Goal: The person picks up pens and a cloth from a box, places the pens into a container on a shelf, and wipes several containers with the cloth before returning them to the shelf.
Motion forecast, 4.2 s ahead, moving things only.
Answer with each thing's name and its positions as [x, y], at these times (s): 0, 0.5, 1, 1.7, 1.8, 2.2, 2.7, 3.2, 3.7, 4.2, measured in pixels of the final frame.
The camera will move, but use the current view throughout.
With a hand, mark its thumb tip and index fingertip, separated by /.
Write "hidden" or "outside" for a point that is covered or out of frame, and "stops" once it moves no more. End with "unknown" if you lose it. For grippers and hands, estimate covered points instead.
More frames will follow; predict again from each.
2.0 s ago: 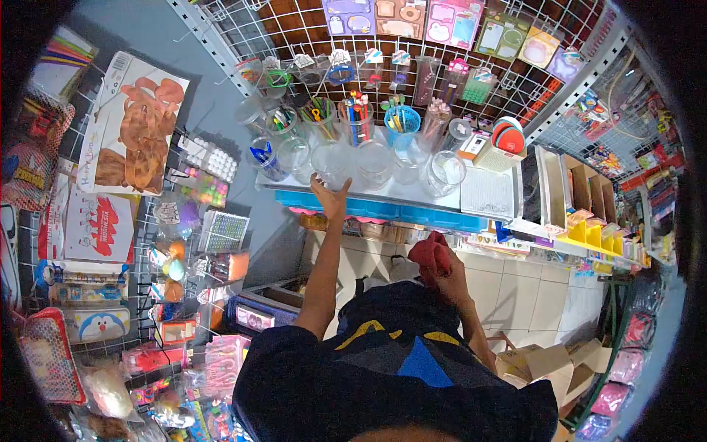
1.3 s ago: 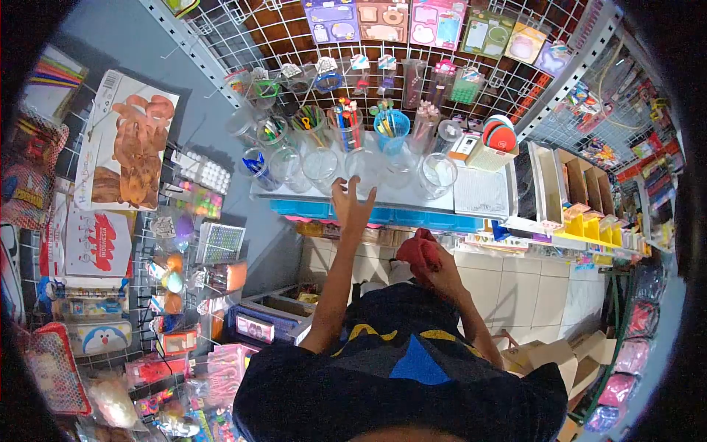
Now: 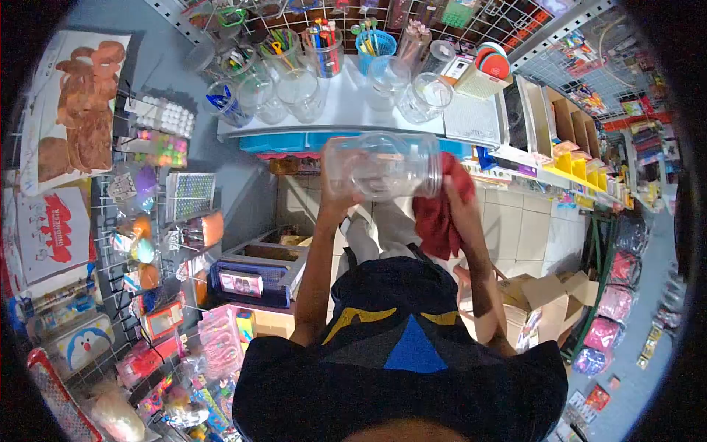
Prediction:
red cloth: [442, 210] [451, 212] [501, 193] [531, 247] [536, 254] [524, 250] [514, 257] [502, 264] [486, 258] [481, 254]
clear plastic jar: [384, 166] [427, 195] [501, 203] [504, 220] [512, 235] [517, 242] [523, 265] [516, 274] [498, 266] [436, 247]
left hand: [364, 196]/[341, 145] [422, 216]/[406, 152] [534, 226]/[524, 166] [565, 233]/[555, 169] [558, 252]/[566, 197] [563, 281]/[580, 201] [570, 310]/[581, 244] [543, 341]/[583, 270] [548, 310]/[567, 245] [471, 311]/[415, 236]
right hand: [446, 181]/[448, 171] [444, 222]/[443, 196] [496, 223]/[503, 193] [529, 242]/[514, 217] [528, 246]/[511, 221] [516, 250]/[499, 227] [498, 267]/[482, 245] [493, 271]/[477, 248] [477, 261]/[462, 240] [469, 259]/[458, 245]

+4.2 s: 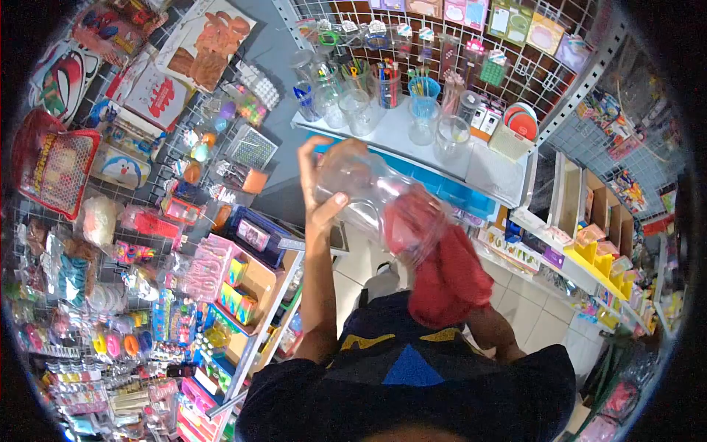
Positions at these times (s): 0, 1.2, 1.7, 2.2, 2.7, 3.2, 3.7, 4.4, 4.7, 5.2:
red cloth: [440, 260] [385, 184] [420, 171] [413, 184] [452, 175] [439, 203] [455, 198] [445, 204] [470, 199] [446, 182]
clear plastic jar: [379, 204] [374, 195] [404, 199] [372, 186] [398, 199] [392, 212] [407, 209] [406, 238] [431, 222] [439, 241]
left hand: [348, 195]/[330, 136] [393, 217]/[362, 157] [411, 229]/[388, 165] [378, 183]/[344, 167] [369, 197]/[369, 184] [372, 214]/[370, 195] [395, 235]/[372, 185] [384, 215]/[406, 221] [401, 224]/[429, 225] [422, 220]/[432, 208]
right hand: [423, 256]/[421, 245] [374, 209]/[375, 179] [425, 164]/[402, 169] [397, 184]/[405, 163] [438, 166]/[441, 152] [436, 209]/[434, 188] [460, 198]/[459, 177] [451, 210]/[448, 186] [446, 208]/[456, 181] [441, 211]/[449, 178]

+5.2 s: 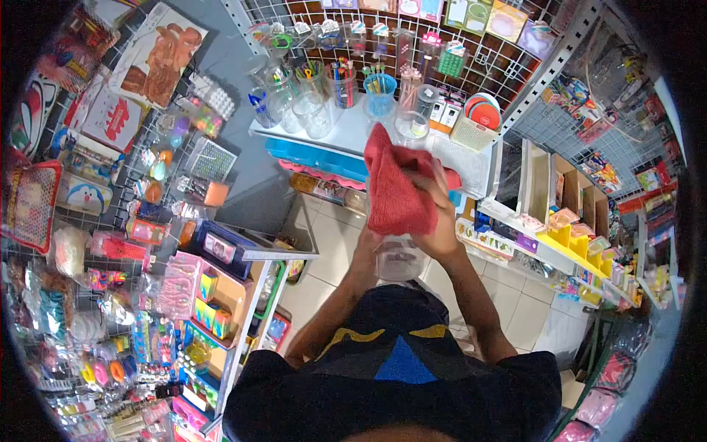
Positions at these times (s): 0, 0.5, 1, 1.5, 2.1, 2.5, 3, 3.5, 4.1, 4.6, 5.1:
red cloth: [398, 186] [412, 263] [395, 218] [366, 200] [387, 184] [392, 183] [415, 188] [434, 178] [421, 176] [416, 200] [360, 261]
clear plastic jar: [399, 243] [323, 173] [341, 130] [339, 123] stops
clear plastic jar: [379, 118] [379, 118] [379, 118] [379, 118] [379, 118] [379, 118] [381, 124] [377, 138] [375, 162] [336, 191] [367, 256]
left hand: [377, 225]/[389, 210] [350, 187]/[316, 167] [356, 142]/[323, 128] [352, 134]/[320, 121] [353, 135]/[304, 124] [353, 136]/[317, 122] [378, 132]/[377, 123] [375, 152]/[374, 142] [385, 184]/[382, 148] [306, 202]/[292, 157] [325, 250]/[329, 209]
right hand: [395, 216]/[400, 181] [415, 270]/[415, 244] [395, 230]/[402, 213] [367, 209]/[374, 193] [388, 198]/[392, 180] [391, 189]/[398, 177] [419, 172]/[421, 175] [430, 170]/[446, 164] [419, 154]/[418, 152] [427, 185]/[418, 181] [358, 281]/[353, 251]

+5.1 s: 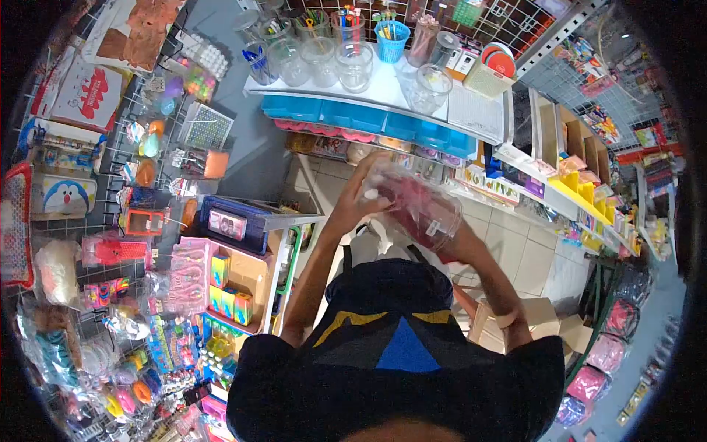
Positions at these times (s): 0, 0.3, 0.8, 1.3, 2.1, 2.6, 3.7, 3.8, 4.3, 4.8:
red cloth: [420, 210] [402, 196] [444, 215] [469, 221] [477, 211] [473, 208] [474, 215] [487, 207] [467, 151] [449, 145]
clear plastic jar: [413, 206] [418, 207] [443, 209] [470, 215] [481, 205] [482, 199] [351, 141] [341, 143] [401, 142] [392, 147]
left hand: [385, 201]/[378, 155] [409, 214]/[400, 161] [442, 225]/[451, 143] [488, 222]/[497, 142] [486, 210]/[507, 131] [492, 195]/[514, 128] [282, 139]/[312, 89] [276, 139]/[307, 92] [440, 159]/[412, 112] [431, 181]/[413, 110]
right hand: [418, 232]/[411, 199] [400, 220]/[398, 198] [447, 199]/[429, 181] [460, 211]/[448, 187] [468, 209]/[458, 187] [466, 212]/[455, 190] [492, 203]/[477, 184] [506, 195]/[489, 176] [449, 168]/[462, 117] [436, 127]/[434, 110]

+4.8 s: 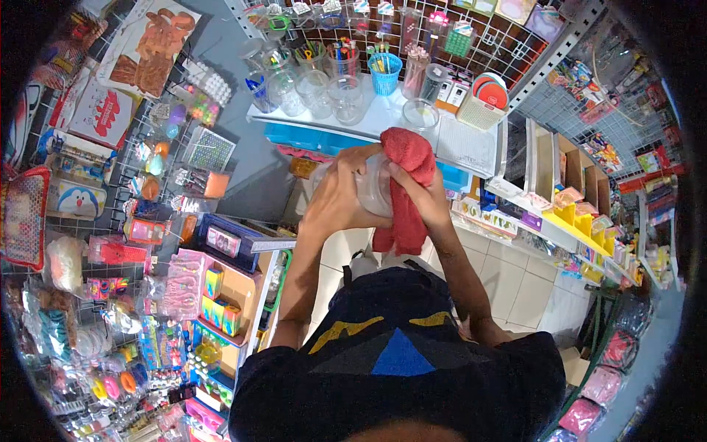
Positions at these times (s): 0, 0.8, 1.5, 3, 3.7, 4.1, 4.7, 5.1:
red cloth: [407, 186] [413, 173] [393, 189] [442, 179] [438, 176] [438, 187] [452, 238] [459, 213]
clear plastic jar: [359, 186] [371, 187] [359, 193] [380, 204] [404, 201] [389, 238] [362, 136] [380, 114]
left hand: [388, 220]/[366, 154] [388, 170]/[347, 143] [323, 161]/[343, 153] [350, 184]/[374, 191] [410, 237]/[400, 183] [381, 281]/[413, 253] [376, 167]/[346, 143] [393, 140]/[361, 122]
right hand: [393, 169]/[396, 152] [401, 179]/[407, 165] [401, 213]/[395, 178] [424, 198]/[439, 173] [417, 181]/[436, 159] [419, 207]/[426, 167] [471, 207]/[451, 216] [466, 187]/[462, 205]

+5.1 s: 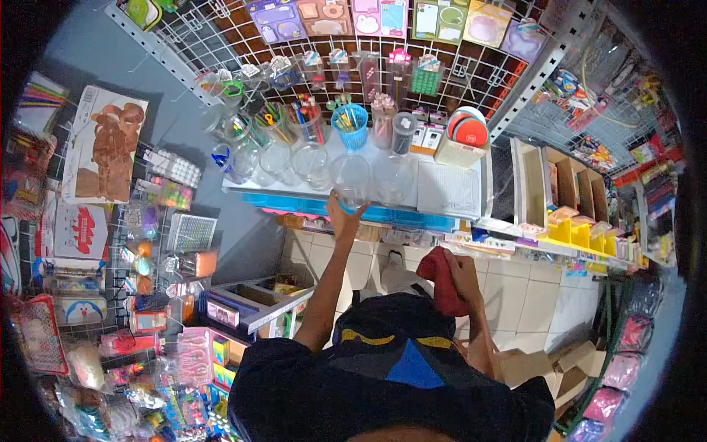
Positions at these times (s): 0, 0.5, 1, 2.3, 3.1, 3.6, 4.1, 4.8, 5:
red cloth: [442, 280] [443, 239] [447, 231] [448, 321] [386, 337] [383, 380] [399, 391] [413, 379] [403, 361]
clear plastic jar: [393, 178] [393, 178] [393, 178] [394, 295] [403, 352] [381, 385] [394, 373] [409, 378] [406, 370]
left hand: [368, 204]/[332, 190] [368, 193]/[336, 183] [374, 213]/[344, 201] [377, 312]/[368, 264] [395, 365]/[383, 318] [362, 400]/[370, 350] [386, 384]/[391, 343] [399, 385]/[405, 345] [401, 377]/[409, 333]
right hand: [447, 253]/[445, 269] [440, 214]/[443, 222] [445, 207]/[444, 209] [445, 331]/[451, 310] [382, 356]/[386, 348] [382, 380]/[365, 354] [387, 391]/[364, 366] [415, 370]/[393, 346] [406, 352]/[401, 324]

